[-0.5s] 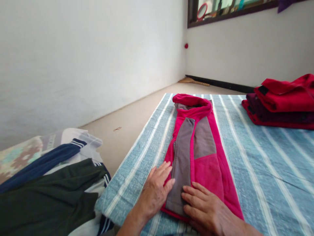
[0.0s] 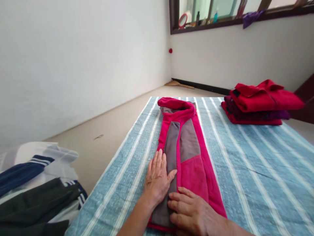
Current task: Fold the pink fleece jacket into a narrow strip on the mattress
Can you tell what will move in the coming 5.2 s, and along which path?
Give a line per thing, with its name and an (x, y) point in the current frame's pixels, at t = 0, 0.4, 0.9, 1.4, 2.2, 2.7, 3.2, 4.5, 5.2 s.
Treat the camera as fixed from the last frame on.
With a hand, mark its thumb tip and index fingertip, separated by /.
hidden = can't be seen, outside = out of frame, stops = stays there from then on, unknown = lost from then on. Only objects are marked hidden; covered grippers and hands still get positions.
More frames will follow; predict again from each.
pink and grey fleece jacket: (183, 155) (183, 155) (183, 155) (178, 153) (179, 153) (180, 153) (181, 153) (179, 156) (177, 140)
left hand: (173, 170)/(166, 154) (173, 169)/(165, 154) (172, 171)/(165, 155) (173, 174)/(164, 155) (176, 172)/(167, 157) (163, 152)/(166, 151) (170, 152)/(166, 144) (162, 121)/(163, 123) (159, 117)/(160, 118)
right hand: outside/(170, 226) (183, 158)/(182, 154) (173, 135)/(175, 138) (166, 138)/(167, 140) (168, 133)/(166, 133) (173, 129)/(177, 126) (171, 138)/(175, 131) (168, 141)/(166, 133) (169, 136)/(166, 135)

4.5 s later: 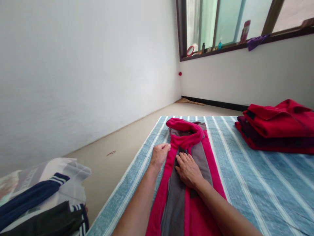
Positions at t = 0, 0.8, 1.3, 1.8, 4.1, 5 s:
pink and grey fleece jacket: (189, 189) (188, 166) (188, 159) stops
left hand: (171, 145)/(172, 146) (169, 138)/(170, 139) (170, 137)/(171, 138) (171, 137)/(172, 138) (169, 143)/(169, 144) (171, 143)/(171, 143)
right hand: (178, 166)/(176, 156) (179, 161)/(176, 159) (183, 121)/(183, 122) (225, 141)/(231, 147) unknown

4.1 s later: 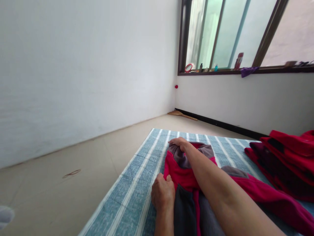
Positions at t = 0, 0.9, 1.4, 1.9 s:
pink and grey fleece jacket: (195, 210) (198, 214) (200, 216) (201, 217)
left hand: (167, 177)/(166, 178) (170, 178)/(169, 176) stops

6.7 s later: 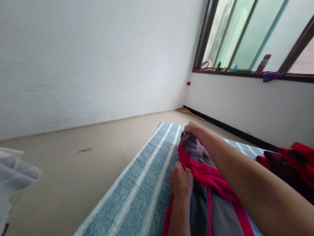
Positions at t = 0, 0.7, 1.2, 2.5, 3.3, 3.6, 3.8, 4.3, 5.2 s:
pink and grey fleece jacket: (209, 208) (206, 206) (203, 206) (205, 199) (205, 202) (203, 198) (201, 199) (202, 202) (208, 206)
left hand: (184, 170)/(183, 168) (177, 167)/(174, 166) (177, 167)/(173, 166) (180, 166)/(178, 158) (181, 166)/(178, 158) (181, 165)/(179, 162) (181, 167)/(178, 160) (179, 167)/(176, 160) (170, 160)/(171, 156)

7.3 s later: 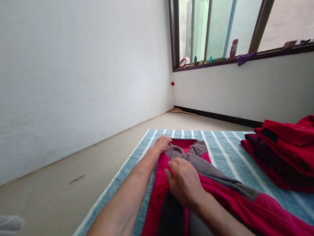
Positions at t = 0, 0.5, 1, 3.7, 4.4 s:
pink and grey fleece jacket: hidden (190, 207) (190, 209) (186, 210) (194, 233)
right hand: (166, 173)/(167, 174) (182, 150)/(182, 151) (183, 151)/(182, 151) unknown

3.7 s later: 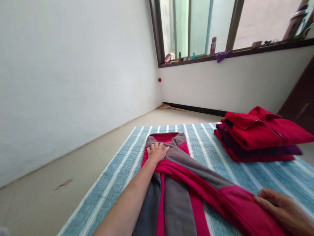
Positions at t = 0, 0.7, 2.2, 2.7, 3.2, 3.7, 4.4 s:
pink and grey fleece jacket: (168, 191) (168, 203) (172, 202) (173, 210) stops
left hand: (169, 147)/(164, 145) (165, 175)/(171, 172) (168, 172)/(170, 172) (167, 175)/(171, 174) (168, 173)/(172, 172) (170, 179)/(175, 178) (178, 183)/(180, 184)

